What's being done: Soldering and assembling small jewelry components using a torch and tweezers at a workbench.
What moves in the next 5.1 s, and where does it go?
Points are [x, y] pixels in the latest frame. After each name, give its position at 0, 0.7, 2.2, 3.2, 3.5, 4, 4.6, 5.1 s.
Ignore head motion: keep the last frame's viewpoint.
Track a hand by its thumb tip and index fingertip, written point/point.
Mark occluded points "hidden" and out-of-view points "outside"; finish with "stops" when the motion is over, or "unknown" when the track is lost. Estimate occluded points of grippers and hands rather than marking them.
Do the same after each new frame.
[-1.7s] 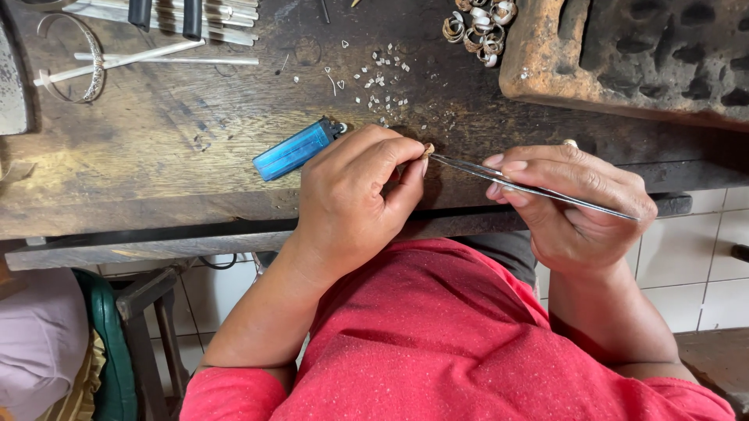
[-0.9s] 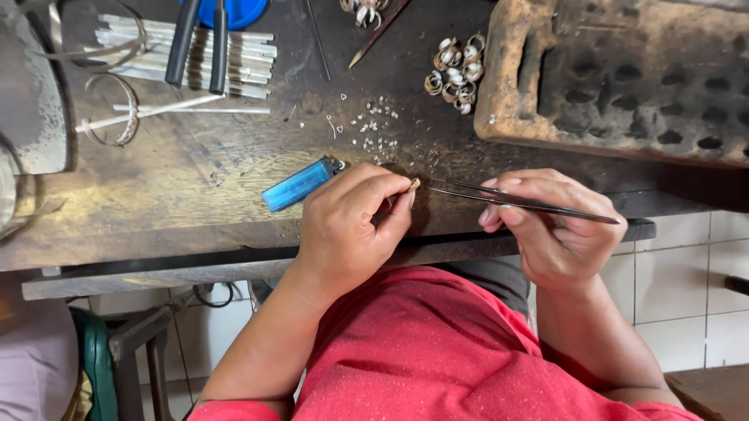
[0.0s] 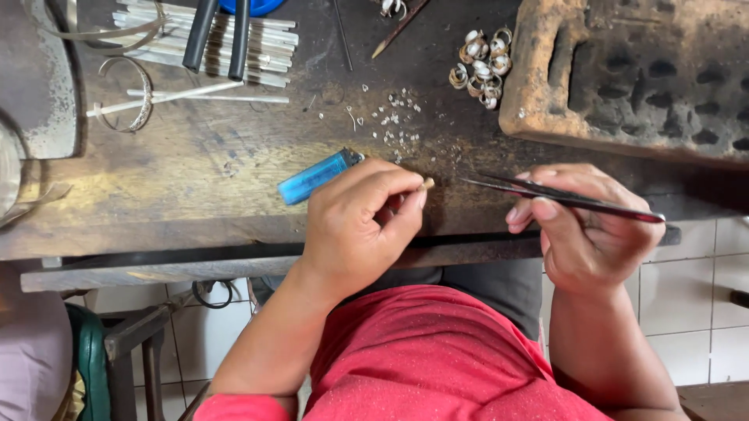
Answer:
metal tweezers: [562, 198] [565, 197] [496, 171] [477, 228] [492, 252] [512, 209] [481, 175] [502, 199]
small gold-toned ring: [428, 184] [411, 189] [405, 199] [401, 199] [401, 194] [400, 192] [397, 194] [396, 184]
left hand: [421, 187]/[418, 189] [405, 190]/[411, 191] [400, 200]/[404, 198] [398, 200]/[399, 197] [398, 195]/[397, 195] [396, 192]/[396, 195] [395, 196]/[396, 193] [391, 187]/[394, 184]
right hand: [537, 201]/[546, 181] [535, 197]/[553, 178] [474, 160]/[477, 153] [483, 212]/[463, 216] [476, 247]/[470, 233] [487, 193]/[488, 190] [455, 165]/[458, 160] [466, 190]/[473, 182]

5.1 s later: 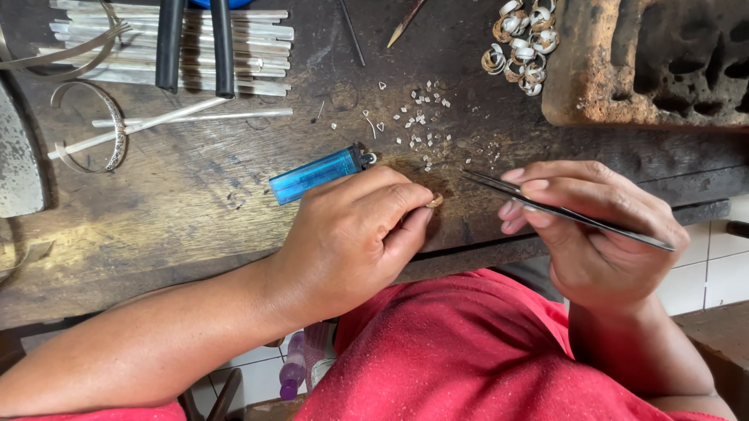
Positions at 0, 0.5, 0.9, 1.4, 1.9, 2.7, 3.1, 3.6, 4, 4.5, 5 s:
metal tweezers: [568, 212] [569, 230] [561, 232] [559, 231] [559, 231] [559, 236] [560, 235] [561, 238] [559, 237] [560, 237] [566, 232]
right hand: [520, 201]/[526, 191] [533, 230]/[538, 214] [525, 226]/[527, 217] [524, 226]/[531, 216] [523, 229]/[526, 218] [521, 228]/[528, 218] [520, 226]/[529, 217] [519, 229]/[529, 220] [517, 229]/[526, 219] [517, 227]/[528, 218] [526, 227]/[533, 214]

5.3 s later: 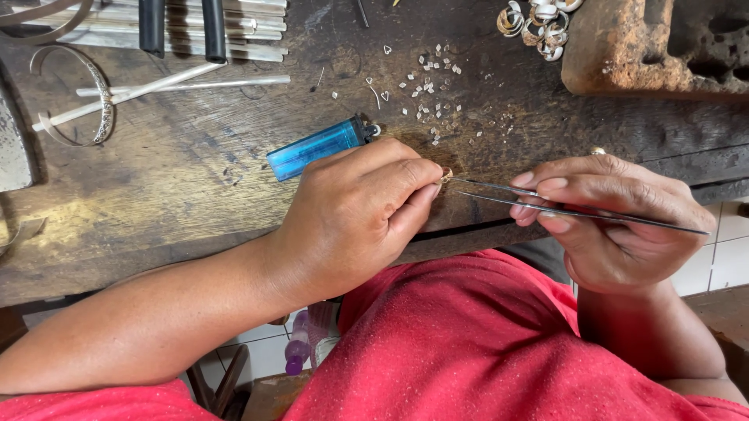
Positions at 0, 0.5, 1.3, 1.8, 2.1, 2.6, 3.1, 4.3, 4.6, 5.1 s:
metal tweezers: [580, 210] [581, 212] [552, 229] [490, 201] [497, 208] outside outside outside outside outside
small gold-toned ring: [447, 174] [447, 174] [449, 185] [448, 190] [463, 187] outside [713, 66] [709, 73] [710, 69] [712, 65]
left hand: [436, 179]/[440, 180] [435, 179]/[440, 180] [443, 190]/[446, 182] [442, 193]/[444, 188] [446, 202]/[449, 177] [455, 194]/[453, 180] [451, 194]/[454, 177] [454, 190]/[456, 177] [456, 191]/[458, 177] [476, 211]/[470, 190]
right hand: [536, 204]/[545, 190] [534, 206]/[546, 192] [548, 204]/[509, 202] [489, 183]/[458, 174] [505, 188]/[474, 182] outside [739, 76]/[747, 57] [743, 78]/[735, 64] outside/[748, 63] [721, 277]/[661, 203]

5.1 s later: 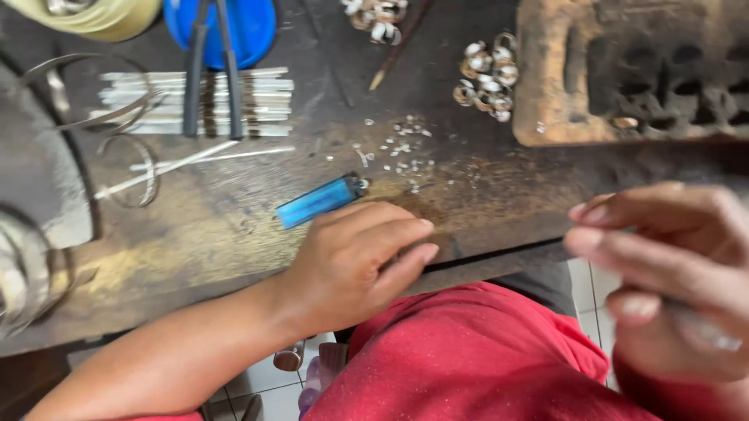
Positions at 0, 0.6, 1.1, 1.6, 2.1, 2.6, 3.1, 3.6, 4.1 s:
metal tweezers: [667, 306] [569, 246] [567, 248] [570, 247] [573, 245] [573, 246] [561, 245] [562, 238] [489, 197]
small silver ring: hidden hidden hidden hidden [465, 71] [456, 72] [422, 157] [420, 177] [426, 188]
left hand: [437, 247]/[430, 231] [428, 250]/[365, 277] [468, 132]/[451, 111] [460, 106]/[443, 109] [456, 74]/[472, 59] [442, 83]/[458, 77] [419, 170]/[420, 159] [416, 184]/[418, 174] [426, 201]/[425, 191]
right hand: [629, 293]/[586, 234] [614, 254]/[530, 221] [599, 263]/[520, 231] [591, 256]/[519, 228] [592, 252]/[518, 223] [593, 249]/[521, 222] [587, 256]/[517, 224] [534, 248]/[500, 213] [433, 176]/[427, 169]

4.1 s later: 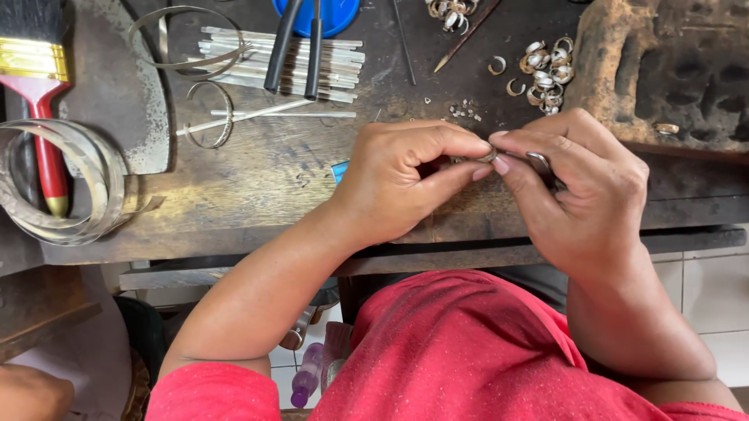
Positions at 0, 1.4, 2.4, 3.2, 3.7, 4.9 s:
metal tweezers: [548, 170] [547, 194] [545, 194] [557, 186] [553, 215] [531, 198]
small silver ring: [490, 156] [491, 170] [489, 165] [490, 158] [490, 155] [493, 174]
left hand: [489, 167]/[491, 157] [486, 177]/[493, 166] [484, 170]/[488, 161] [484, 167]/[486, 159] [485, 167]/[491, 154] [486, 183]/[494, 166]
right hand: [498, 147]/[495, 139] [500, 164]/[503, 163] [502, 158]/[501, 161] [515, 157]/[516, 154] [523, 192]/[515, 184] [527, 178]/[503, 171]

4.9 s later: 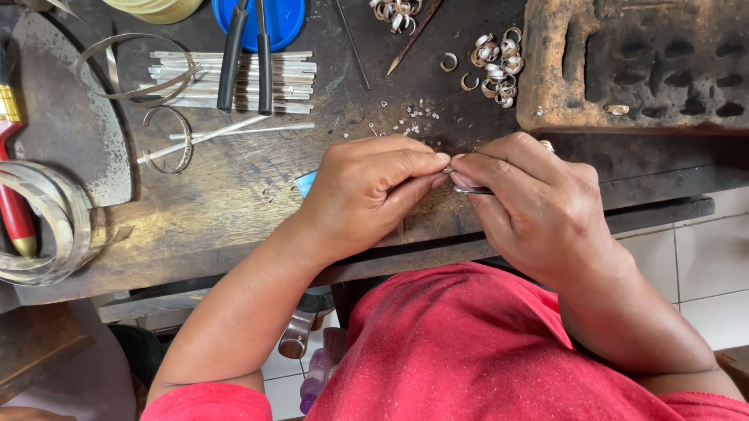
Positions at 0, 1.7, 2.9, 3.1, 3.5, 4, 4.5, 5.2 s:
small silver ring: [448, 170] [447, 150] [443, 147] [440, 145] [438, 139] [438, 144] stops
thin brown paintbrush: [417, 33] hidden hidden hidden hidden [540, 147] [528, 144] [549, 90]
left hand: [442, 180]/[448, 162] [440, 158]/[440, 151] [437, 151]/[438, 145] [434, 151]/[435, 145] [429, 141]/[433, 138] [434, 149]/[435, 143] stops
right hand: [482, 171]/[457, 166] [449, 32]/[448, 33] [498, 58]/[502, 53] [585, 104]/[601, 91] [624, 148]/[636, 136] [578, 153]/[593, 142] [564, 149]/[571, 142] [568, 103]/[583, 85]

